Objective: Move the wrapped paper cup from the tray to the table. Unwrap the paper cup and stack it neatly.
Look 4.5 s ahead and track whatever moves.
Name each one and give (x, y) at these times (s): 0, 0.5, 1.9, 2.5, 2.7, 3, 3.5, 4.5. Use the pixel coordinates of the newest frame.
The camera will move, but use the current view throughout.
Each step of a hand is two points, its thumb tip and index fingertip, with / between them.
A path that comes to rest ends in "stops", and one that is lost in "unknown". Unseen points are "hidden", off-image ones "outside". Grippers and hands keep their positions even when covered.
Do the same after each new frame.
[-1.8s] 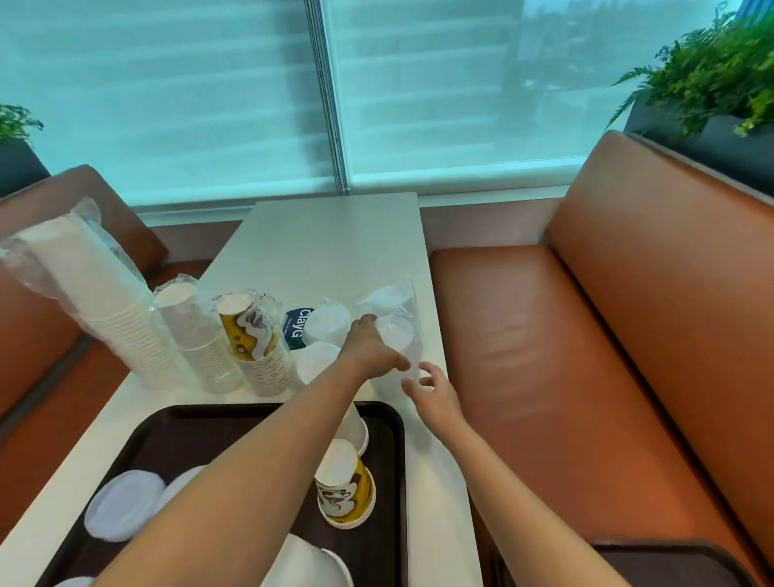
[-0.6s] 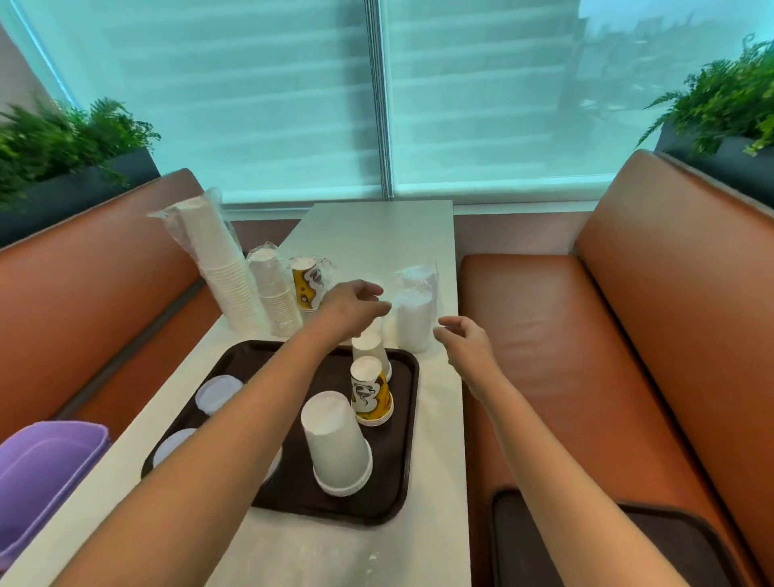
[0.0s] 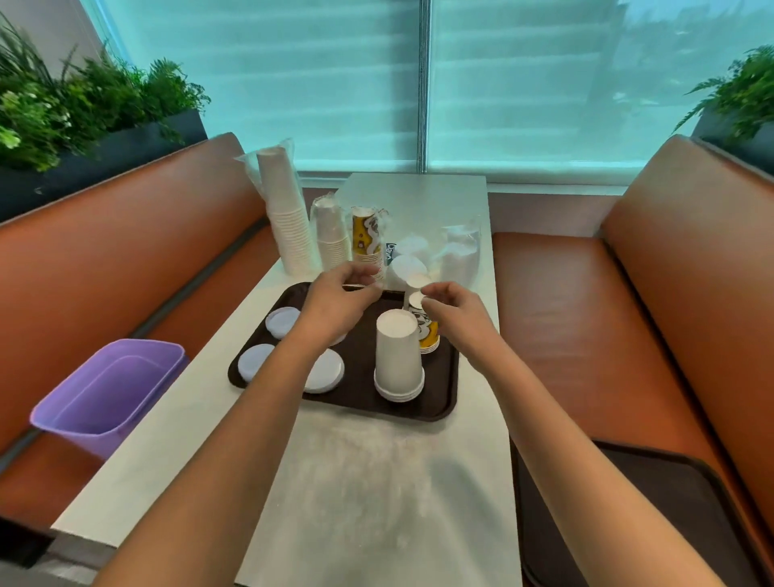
plastic-wrapped stack of large white paper cups: (287, 212) (287, 212) (287, 212) (289, 206) (284, 204) (247, 211) (196, 191) (329, 252)
left hand: (377, 281)/(377, 265) (242, 284)/(247, 271) (273, 175)/(233, 145) (292, 194)/(273, 172) (286, 194)/(268, 176) (241, 201)/(230, 187) (157, 198)/(169, 182) (338, 334)/(333, 293)
right hand: (421, 298)/(419, 291) (275, 313)/(278, 304) (288, 219)/(287, 238) (314, 236)/(289, 266) (303, 230)/(282, 257) (282, 231)/(267, 249) (257, 159)/(266, 183) (293, 230)/(335, 181)

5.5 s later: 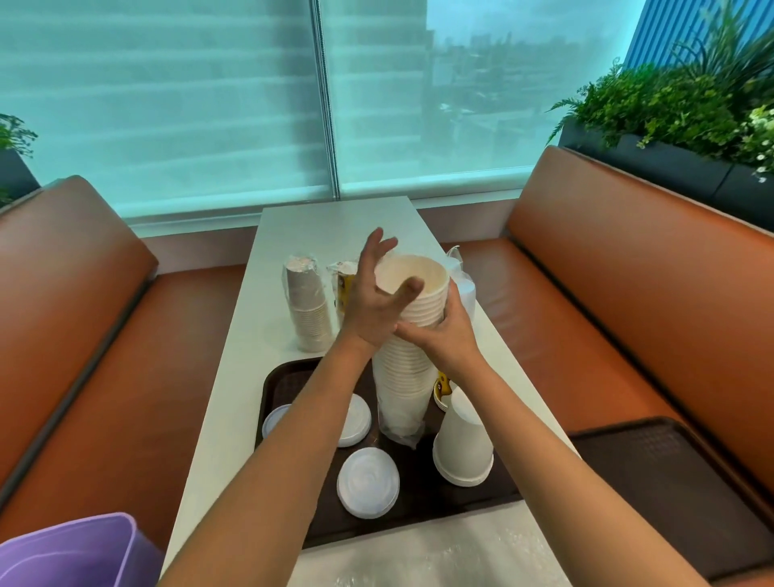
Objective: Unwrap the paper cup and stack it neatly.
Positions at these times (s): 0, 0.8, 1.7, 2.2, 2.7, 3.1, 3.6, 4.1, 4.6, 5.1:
plastic-wrapped stack of large white paper cups: (406, 353) (408, 350) (406, 352) (406, 358) (403, 354) (403, 356) (401, 358) (403, 369) (402, 373) (405, 365)
nested white paper cups: hidden hidden hidden hidden hidden hidden (394, 269) (400, 296) (417, 260) (492, 310)
left hand: (425, 279)/(384, 240) (412, 391)/(391, 341) (416, 358)/(389, 320) (423, 287)/(378, 243) (433, 319)/(374, 273) (427, 334)/(384, 282) (422, 336)/(377, 284) (423, 330)/(371, 282) (423, 335)/(372, 281) (429, 340)/(380, 285)
right hand: (386, 332)/(424, 272) (391, 346)/(421, 281) (388, 339)/(414, 290) (389, 335)/(421, 271) (394, 362)/(415, 308) (416, 295)/(410, 251) (404, 276)/(393, 268) (396, 289)/(348, 282) (454, 208)/(406, 186) (470, 381)/(500, 317)

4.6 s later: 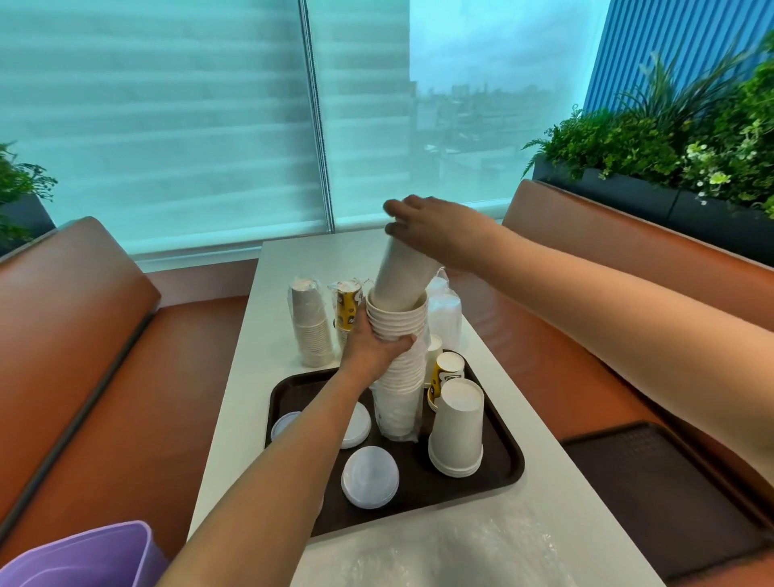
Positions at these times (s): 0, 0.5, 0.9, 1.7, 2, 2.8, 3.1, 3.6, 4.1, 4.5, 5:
nested white paper cups: (405, 266) (468, 306) (456, 408) (453, 417) (453, 417) (453, 417) (453, 417) hidden hidden hidden hidden
nested white paper cups: hidden hidden hidden (396, 302) (401, 293) (417, 239) (469, 321) (454, 407) (453, 415) stops
left hand: (414, 335)/(369, 292) (420, 339)/(376, 295) (412, 339)/(373, 298) (419, 341)/(372, 296) (420, 338)/(373, 294) (420, 342)/(379, 295) (422, 343)/(379, 295) (419, 342)/(376, 296) (420, 343)/(379, 307) stops
right hand: (433, 226)/(395, 211) (453, 365)/(478, 316) (439, 458)/(466, 409) (411, 301)/(361, 289) (410, 284)/(364, 273) (449, 261)/(436, 199) (444, 371)/(475, 320) (447, 402)/(469, 364) (410, 331)/(409, 335) (401, 319)/(381, 307) (411, 299)/(367, 291)

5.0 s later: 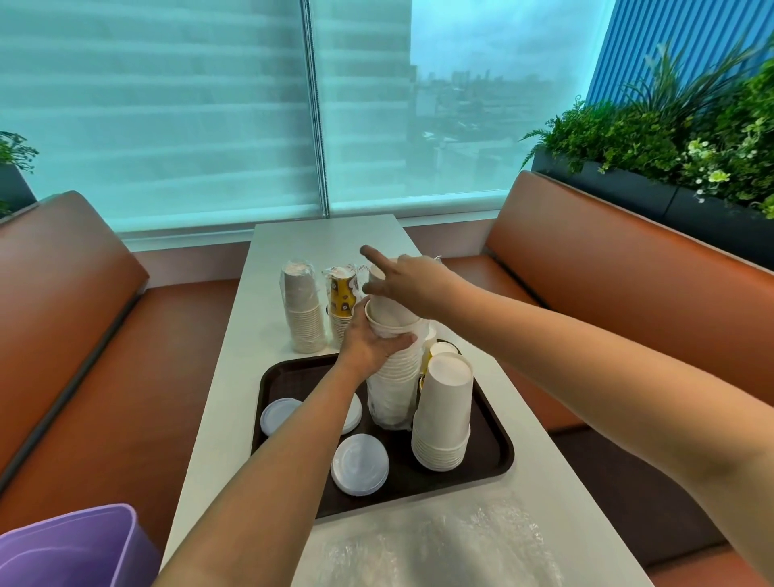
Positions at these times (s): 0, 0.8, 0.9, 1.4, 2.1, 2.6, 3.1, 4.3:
plastic-wrapped stack of large white paper cups: (393, 366) (392, 365) (389, 364) (395, 360) (379, 359) (380, 356) (380, 355) (381, 368)
nested white paper cups: (391, 300) (442, 319) (438, 349) (439, 389) stops
left hand: (414, 332)/(373, 294) (413, 337)/(380, 297) (412, 338)/(379, 296) (414, 348)/(379, 312) (398, 349)/(358, 310) (403, 356)/(361, 323) (401, 370)/(360, 336) (400, 353)/(364, 314)
right hand: (407, 287)/(362, 278) (442, 381)/(463, 334) (439, 402)/(457, 354) (435, 423)/(456, 375) (396, 350)/(388, 310) (394, 349)/(377, 306) (391, 357)/(374, 330) (400, 335)/(347, 309)

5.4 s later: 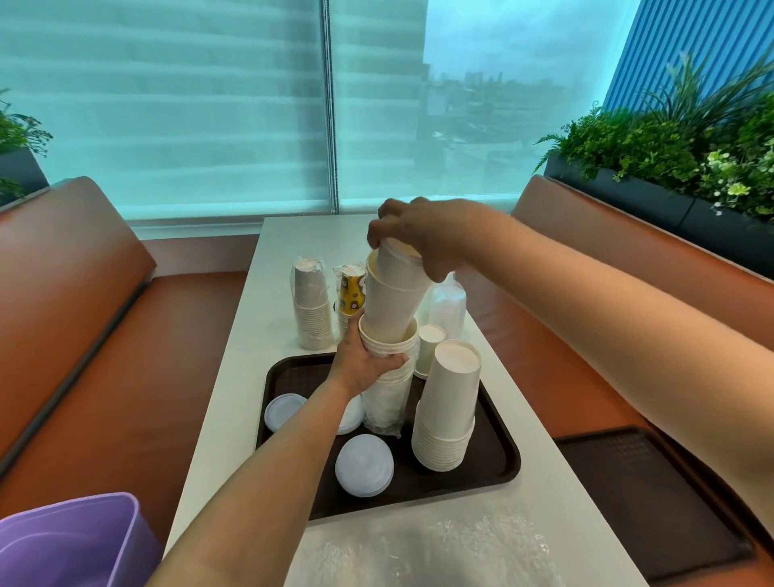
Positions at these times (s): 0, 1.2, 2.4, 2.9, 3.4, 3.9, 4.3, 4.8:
nested white paper cups: (395, 290) (402, 312) (430, 287) (449, 380) stops
nested white paper cups: hidden hidden hidden hidden hidden (387, 327) (392, 320) (410, 253)
left hand: (405, 358)/(370, 310) (416, 355)/(372, 294) (412, 357)/(373, 306) (413, 357)/(373, 305) (414, 357)/(375, 307) (414, 357)/(373, 312) (412, 360)/(379, 321) (411, 362)/(376, 324)
right hand: (441, 262)/(382, 239) (432, 311)/(375, 283) (439, 353)/(465, 303) (429, 433)/(459, 377) (396, 339)/(387, 289) (399, 352)/(363, 304) (398, 334)/(367, 285) (426, 318)/(458, 262)

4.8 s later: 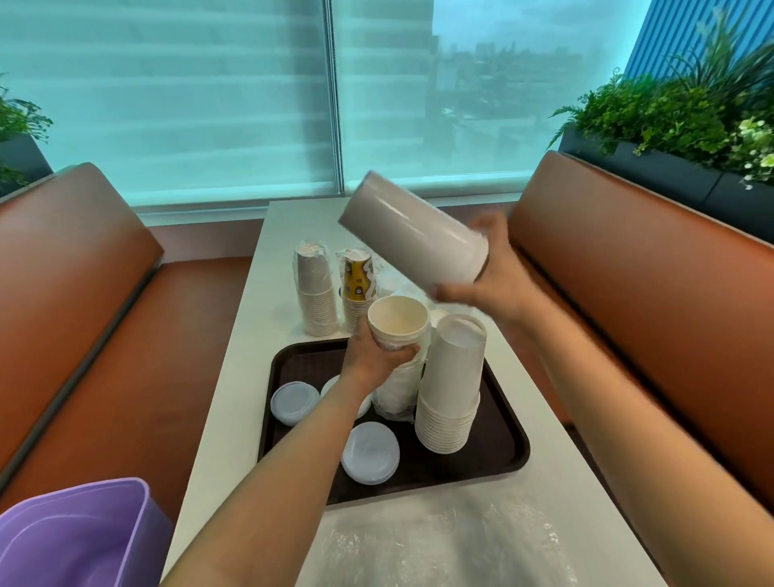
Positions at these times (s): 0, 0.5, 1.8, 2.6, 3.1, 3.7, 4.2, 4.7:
plastic-wrapped stack of large white paper cups: (398, 361) (399, 364) (387, 363) (382, 369) (379, 364) (378, 365) (383, 359) (383, 359)
nested white paper cups: (415, 236) (460, 325) (469, 347) stops
nested white paper cups: hidden hidden hidden (388, 335) (385, 307) (368, 303) (370, 271) (451, 227)
left hand: (418, 350)/(381, 311) (416, 349)/(379, 310) (388, 390)/(368, 339) (397, 351)/(410, 299) (401, 314)/(417, 264) (364, 303)/(363, 251) (369, 270)/(353, 212) (474, 244)/(418, 262)
right hand: (432, 306)/(466, 245) (442, 382)/(478, 341) (360, 363)/(406, 324) (351, 367)/(397, 326) (351, 356)/(390, 315) (353, 362)/(391, 317) (396, 399)/(414, 360) (443, 364)/(477, 317)

